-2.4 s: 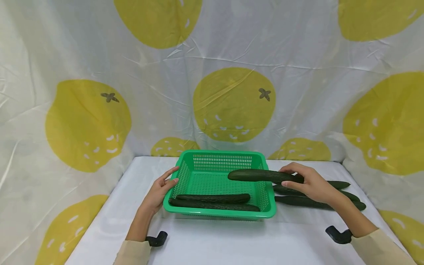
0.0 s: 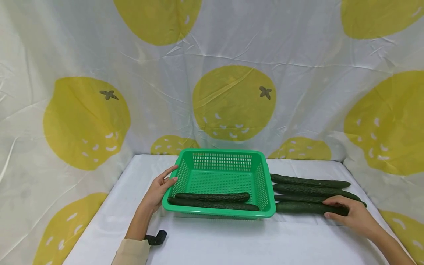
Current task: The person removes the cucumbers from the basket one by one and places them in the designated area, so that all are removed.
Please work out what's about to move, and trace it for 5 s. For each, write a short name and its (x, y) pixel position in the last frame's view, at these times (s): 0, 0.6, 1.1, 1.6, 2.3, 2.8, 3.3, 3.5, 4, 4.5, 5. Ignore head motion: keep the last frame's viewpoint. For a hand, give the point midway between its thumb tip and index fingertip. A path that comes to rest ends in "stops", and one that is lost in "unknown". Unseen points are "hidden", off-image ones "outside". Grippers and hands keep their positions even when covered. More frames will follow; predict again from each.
right hand: (321, 209) (303, 190) (280, 180) (254, 183) (227, 186) (214, 191) (212, 192) (213, 194) (213, 197) (212, 198) (215, 192)

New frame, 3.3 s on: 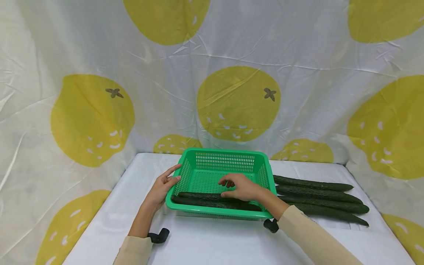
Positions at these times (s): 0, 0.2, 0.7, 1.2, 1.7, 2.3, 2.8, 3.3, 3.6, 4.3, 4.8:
dark green cucumber: (215, 197) (215, 197) (215, 197) (217, 196) (216, 191) (221, 185) (233, 176) (261, 178) (278, 182) (315, 197) (317, 211)
right hand: (215, 191) (215, 194) (215, 197) (215, 198) (218, 191) (225, 186) (238, 179) (265, 180) (282, 185) (322, 201) (323, 214)

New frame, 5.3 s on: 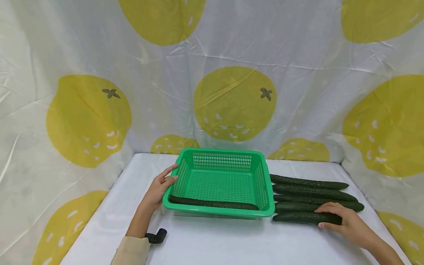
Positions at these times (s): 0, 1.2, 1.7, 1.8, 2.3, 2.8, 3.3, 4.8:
right hand: (313, 220) (301, 201) (283, 183) (274, 180) (246, 175) (226, 178) (209, 183) (208, 208)

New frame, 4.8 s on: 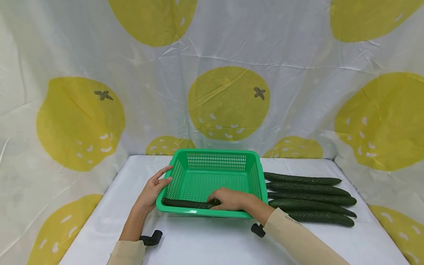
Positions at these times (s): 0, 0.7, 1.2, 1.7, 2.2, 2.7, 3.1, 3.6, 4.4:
dark green cucumber: (206, 205) (201, 198) (203, 192) (203, 179) (223, 176) (254, 182) (284, 193) (309, 208) (315, 227)
right hand: (203, 209) (202, 200) (205, 192) (211, 183) (233, 180) (262, 185) (293, 197) (319, 213) (316, 229)

